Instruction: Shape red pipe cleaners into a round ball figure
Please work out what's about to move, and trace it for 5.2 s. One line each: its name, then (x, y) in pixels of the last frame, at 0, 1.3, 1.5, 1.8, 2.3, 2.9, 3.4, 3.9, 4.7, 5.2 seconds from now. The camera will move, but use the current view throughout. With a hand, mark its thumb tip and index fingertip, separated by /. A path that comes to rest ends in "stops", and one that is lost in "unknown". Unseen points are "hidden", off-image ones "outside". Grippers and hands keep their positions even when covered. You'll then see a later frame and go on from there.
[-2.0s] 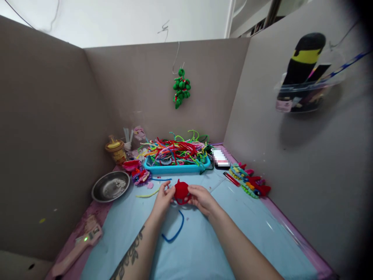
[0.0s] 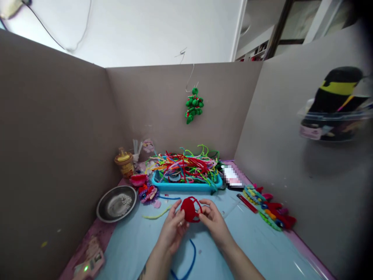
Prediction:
red pipe cleaner ball figure: (191, 209) (175, 203) (173, 198) (174, 197) (170, 197) (184, 204) (189, 206) (191, 207) (196, 219) (201, 208)
long red pipe cleaner: hidden (187, 135) (197, 151) (198, 195) (201, 201) (216, 198) (236, 222) (237, 224) (241, 230) (216, 230)
left hand: (186, 210)/(180, 201) (171, 203)/(166, 199) (170, 203)/(162, 193) (178, 207)/(173, 196) (178, 205)/(175, 199) (192, 215)/(193, 213) (190, 212)/(190, 211) (192, 213)/(192, 217) (190, 216)/(189, 210) (188, 210)/(184, 203)
right hand: (198, 213)/(200, 203) (187, 140)/(188, 137) (198, 158)/(199, 155) (209, 203)/(206, 201) (214, 208)/(210, 205) (199, 217)/(193, 210) (198, 219)/(193, 217) (199, 219)/(196, 219) (207, 213)/(207, 215) (212, 207)/(212, 207)

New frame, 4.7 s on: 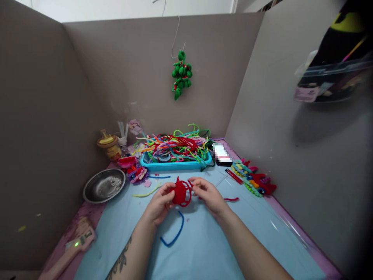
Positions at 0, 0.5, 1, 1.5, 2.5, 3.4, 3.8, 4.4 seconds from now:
red pipe cleaner ball figure: (182, 194) (187, 183) (185, 186) (180, 188) (177, 188) (178, 191) stops
long red pipe cleaner: (224, 199) (201, 202) (194, 207) (194, 215) (224, 196) (220, 189) (217, 191) (215, 195)
left hand: (176, 191)/(175, 186) (175, 187)/(172, 181) (175, 187)/(174, 179) (175, 188)/(169, 177) (174, 189)/(170, 182) (176, 191)/(172, 181) stops
right hand: (192, 187)/(193, 189) (197, 181)/(198, 182) (196, 185)/(197, 184) (191, 187)/(192, 186) (191, 192)/(185, 191) (189, 193)/(184, 195) (189, 193)/(184, 194) (186, 194)/(184, 197)

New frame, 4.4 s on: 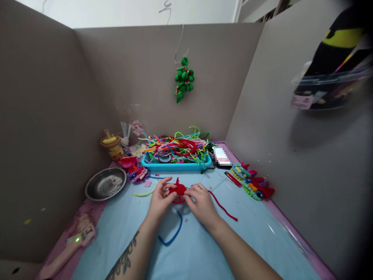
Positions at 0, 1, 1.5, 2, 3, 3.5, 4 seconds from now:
long red pipe cleaner: (213, 196) (213, 199) (211, 198) (213, 188) (213, 181) (209, 178) (203, 176)
right hand: (185, 195)/(183, 197) (187, 193)/(185, 196) (186, 193)/(184, 197) (185, 194)/(182, 197) (187, 193)/(184, 195) (189, 192)/(186, 189) (187, 194)/(182, 191)

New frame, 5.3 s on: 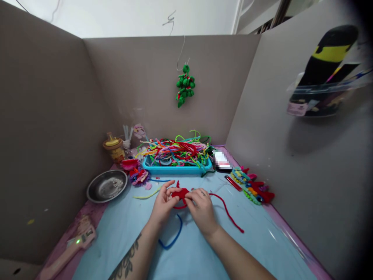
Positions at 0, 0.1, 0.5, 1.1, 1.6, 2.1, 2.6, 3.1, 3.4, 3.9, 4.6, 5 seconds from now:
red pipe cleaner ball figure: (181, 198) (181, 198) (181, 197) (180, 197) (181, 201) (182, 201) (181, 200) (176, 194) (176, 192) (183, 190) (179, 190) (186, 184)
long red pipe cleaner: (221, 199) (222, 201) (217, 203) (215, 203) (213, 205) (216, 202) (220, 206) (193, 194) (196, 179) (209, 176) (208, 189) (208, 181)
left hand: (179, 197)/(173, 182) (179, 197)/(174, 182) (178, 196)/(173, 182) (180, 197)/(174, 183) (181, 197)/(173, 182) (181, 197)/(171, 180) (179, 195)/(170, 180) (175, 195)/(168, 182) (177, 203)/(169, 189) (180, 202)/(172, 187) (176, 193)/(171, 178) (183, 197)/(175, 182)
right hand: (187, 197)/(185, 199) (187, 197)/(185, 199) (188, 197)/(184, 198) (189, 196)/(187, 196) (188, 202)/(178, 191) (188, 200)/(178, 194) (188, 199)/(182, 200) (194, 193)/(191, 194) (186, 193)/(184, 194) (191, 189)/(188, 187) (187, 195)/(186, 196) (192, 188)/(191, 189)

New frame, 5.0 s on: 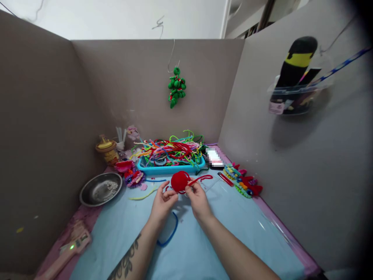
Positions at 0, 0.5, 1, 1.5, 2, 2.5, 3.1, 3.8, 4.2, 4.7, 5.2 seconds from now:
red pipe cleaner ball figure: (180, 183) (178, 183) (176, 187) (173, 190) (174, 191) (173, 191) (175, 191) (180, 188) (176, 189) (174, 189) (160, 186)
long red pipe cleaner: (201, 178) (201, 180) (199, 180) (196, 185) (196, 178) (196, 180) (198, 177) (200, 178) (200, 180) (200, 183) (184, 176)
left hand: (178, 195)/(170, 182) (174, 191)/(166, 180) (175, 192)/(165, 177) (171, 189)/(164, 178) (173, 191)/(167, 179) (177, 194)/(166, 179) (174, 193)/(166, 178) (175, 193)/(166, 181) (177, 194)/(173, 182) (174, 191)/(172, 182) (160, 184)/(156, 177)
right hand: (186, 186)/(185, 187) (183, 187)/(184, 187) (181, 189)/(182, 189) (183, 189)/(183, 187) (183, 188)/(183, 189) (182, 189)/(181, 192) (184, 187)/(186, 193) (188, 184)/(187, 188) (183, 188)/(184, 193) (187, 188)/(186, 186) (192, 183)/(192, 182)

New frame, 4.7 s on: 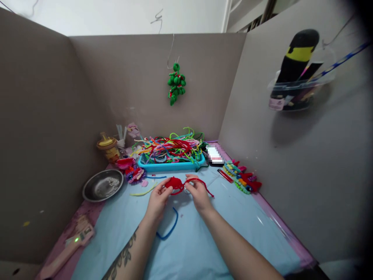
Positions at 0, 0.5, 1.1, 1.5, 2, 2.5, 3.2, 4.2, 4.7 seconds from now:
red pipe cleaner ball figure: (174, 185) (160, 183) (168, 184) (172, 185) (174, 187) (168, 184) (177, 185) stops
long red pipe cleaner: (199, 180) (183, 173) (190, 174) (190, 176) (191, 188) (182, 179) (193, 181) (192, 180) (187, 184)
left hand: (173, 187)/(171, 179) (159, 181)/(156, 174) (168, 184)/(166, 178) (171, 187)/(169, 178) (172, 190)/(170, 180) (167, 184)/(164, 177) (171, 187)/(174, 180) (177, 192)/(175, 180) (175, 191)/(170, 177)
right hand: (186, 184)/(185, 183) (191, 180)/(191, 178) (195, 176)/(194, 177) (190, 180)/(191, 180) (182, 186)/(186, 191) (185, 187)/(189, 178) (178, 195)/(175, 196) (180, 192)/(174, 192) (175, 210)/(164, 213)

